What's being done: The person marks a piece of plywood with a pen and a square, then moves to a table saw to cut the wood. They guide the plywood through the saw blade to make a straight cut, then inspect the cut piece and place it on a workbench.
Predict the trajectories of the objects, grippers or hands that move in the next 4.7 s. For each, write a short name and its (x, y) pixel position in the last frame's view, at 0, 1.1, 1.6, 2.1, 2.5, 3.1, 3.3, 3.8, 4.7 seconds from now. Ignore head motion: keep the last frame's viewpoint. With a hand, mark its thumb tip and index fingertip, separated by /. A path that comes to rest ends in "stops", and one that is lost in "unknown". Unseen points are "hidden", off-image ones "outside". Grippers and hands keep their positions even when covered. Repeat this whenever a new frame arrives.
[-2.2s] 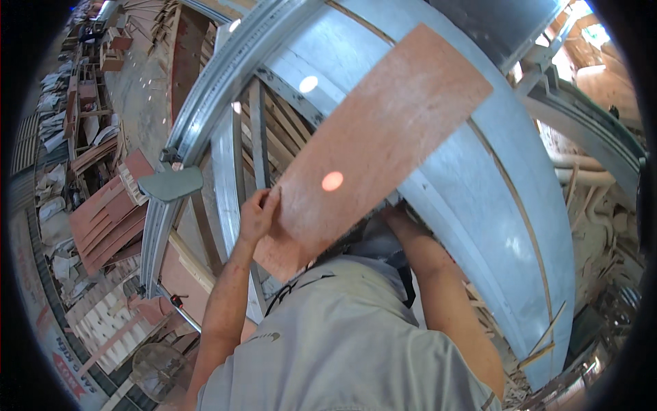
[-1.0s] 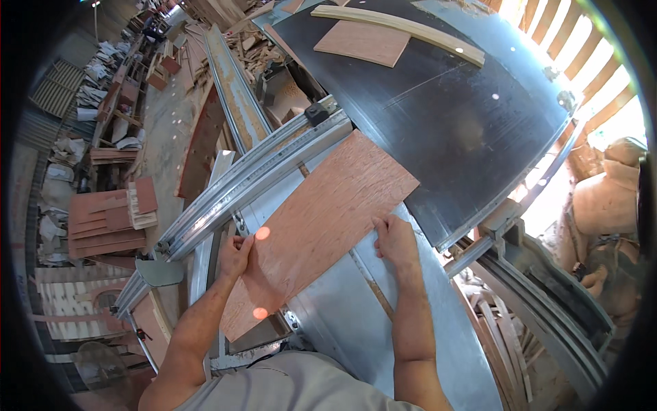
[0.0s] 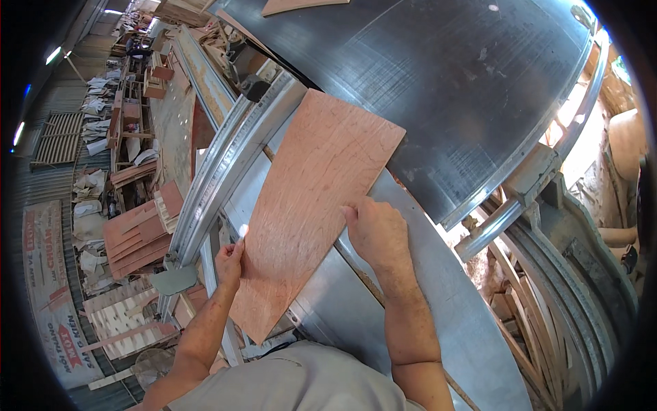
long plywood board: (308, 200) (319, 201) (309, 189) (303, 177) (305, 177) stops
metal sliding saw table with crosscut fence: (246, 190) (246, 190) (246, 190) (241, 162) stops
left hand: (241, 241)/(240, 248) (248, 246)/(250, 258) (246, 234)/(247, 246) (241, 224)/(242, 235) stops
right hand: (349, 212)/(361, 217) (358, 206)/(371, 211) (350, 189)/(361, 194) (338, 176)/(351, 182) (340, 176)/(351, 180) (341, 178)/(355, 183) (342, 177)/(356, 183) (341, 176)/(354, 181) (341, 172)/(354, 178)

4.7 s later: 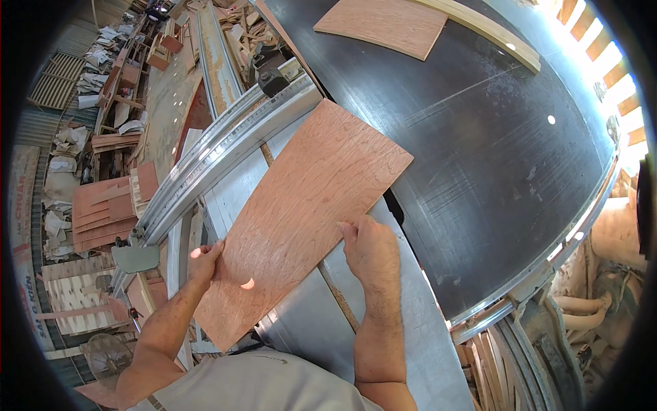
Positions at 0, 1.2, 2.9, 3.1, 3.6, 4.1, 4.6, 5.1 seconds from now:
right hand: (344, 226)/(356, 235) (345, 222)/(356, 233) (344, 211)/(352, 221) (343, 210)/(351, 221) (344, 216)/(354, 228) (346, 221)/(354, 232) (346, 217)/(355, 229) (345, 213)/(352, 225)

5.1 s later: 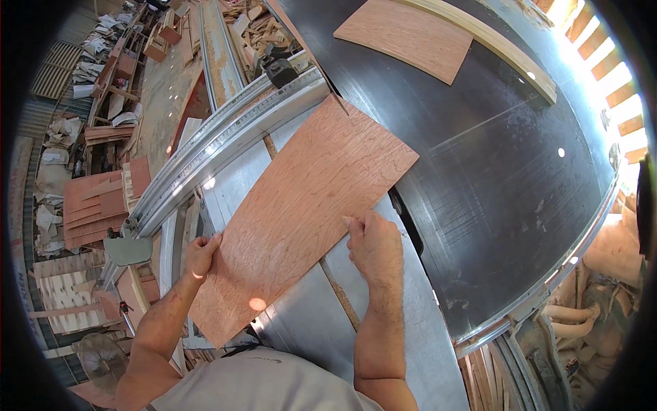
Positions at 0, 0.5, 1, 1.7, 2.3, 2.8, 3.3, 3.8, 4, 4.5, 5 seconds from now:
long plywood board: (302, 211) (301, 208) (299, 208) (301, 211) (299, 211) (299, 208) (300, 205) (314, 223) (308, 230) (291, 252) (286, 278)
left hand: (218, 235)/(215, 246) (217, 233)/(214, 245) (217, 232)/(215, 244) (218, 235)/(215, 247) (218, 234)/(214, 245) (218, 232)/(213, 244) (218, 229)/(214, 240) (223, 243)/(214, 250) (238, 235)/(231, 245) (235, 242)/(234, 250) (220, 277)/(230, 288)
right hand: (351, 220)/(357, 232) (350, 217)/(356, 228) (348, 214)/(354, 224) (350, 220)/(357, 232) (350, 218)/(358, 231) (348, 214)/(355, 225) (349, 210)/(355, 221) (294, 267)/(298, 266) (300, 302)/(308, 306) (307, 281)/(311, 294) (302, 326)/(306, 330)

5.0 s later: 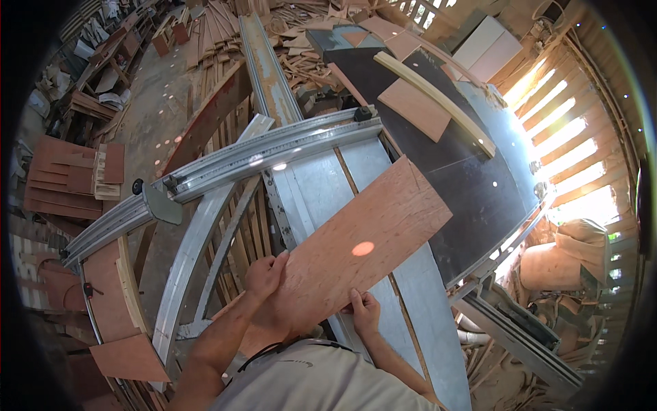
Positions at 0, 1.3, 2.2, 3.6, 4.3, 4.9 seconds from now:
long plywood board: (344, 255) (298, 260) (309, 252) (341, 214) stops
thin reddish wood strip: (354, 92) (441, 197) hidden hidden hidden hidden
metal sliding saw table with crosscut fence: (311, 185) (311, 185) (311, 185) (301, 178) stops
left hand: (284, 256)/(277, 273) (242, 268)/(240, 282) (258, 258)/(250, 270) (269, 229)/(258, 245) (266, 225)/(252, 243) (267, 224)/(255, 242)
right hand: (352, 293)/(349, 301) (458, 305)/(456, 308) (362, 270)/(360, 281) (375, 233)/(377, 240) stops

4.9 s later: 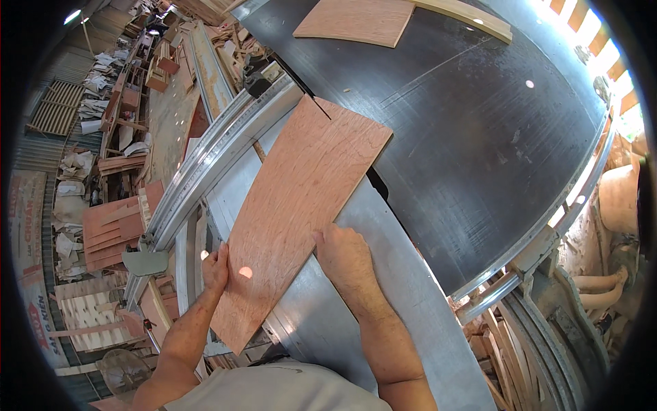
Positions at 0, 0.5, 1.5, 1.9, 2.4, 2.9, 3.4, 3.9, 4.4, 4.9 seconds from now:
long plywood board: (292, 209) (292, 208) (291, 204) (291, 200) (291, 201) (290, 202) (290, 199) stops
metal sliding saw table with crosscut fence: (234, 185) (235, 184) (236, 180) (238, 177) (239, 177) (238, 177) (239, 175) stops
left hand: (224, 245)/(227, 261) (225, 243)/(228, 261) (226, 236)/(229, 250) (227, 233)/(232, 248) (226, 231)/(231, 246) (224, 230)/(231, 246) (226, 229)/(230, 246) (226, 227)/(229, 243) (226, 224)/(230, 241) (227, 222)/(229, 237)
right hand: (317, 237)/(330, 243) (318, 234)/(331, 241) (318, 227)/(331, 233) (317, 222)/(330, 227) (315, 224)/(328, 229) (317, 219)/(328, 226) (320, 216)/(328, 221) (320, 212)/(327, 217) stops

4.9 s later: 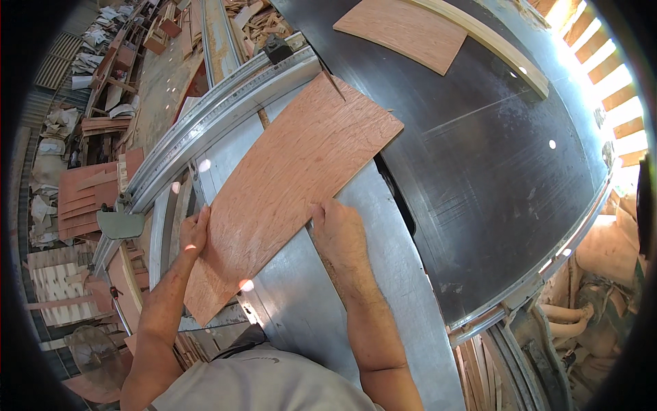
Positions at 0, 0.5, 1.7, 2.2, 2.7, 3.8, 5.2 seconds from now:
long plywood board: (284, 186) (284, 184) (284, 180) (283, 178) (282, 176) (278, 171) (274, 169)
metal sliding saw table with crosscut fence: (231, 150) (232, 149) (232, 146) (232, 143) (232, 142) (231, 138) (233, 136)
left hand: (208, 206)/(208, 221) (207, 206)/(209, 223) (207, 202)/(208, 220) (207, 200)/(208, 218) (207, 198)/(208, 214) (206, 192)/(205, 208) (207, 186)/(206, 202)
right hand: (317, 208)/(324, 216) (316, 206)/(323, 213) (315, 201)/(322, 208) (315, 197)/(322, 204) (313, 194)/(320, 201) (310, 184)/(318, 192) (307, 178)/(317, 186)

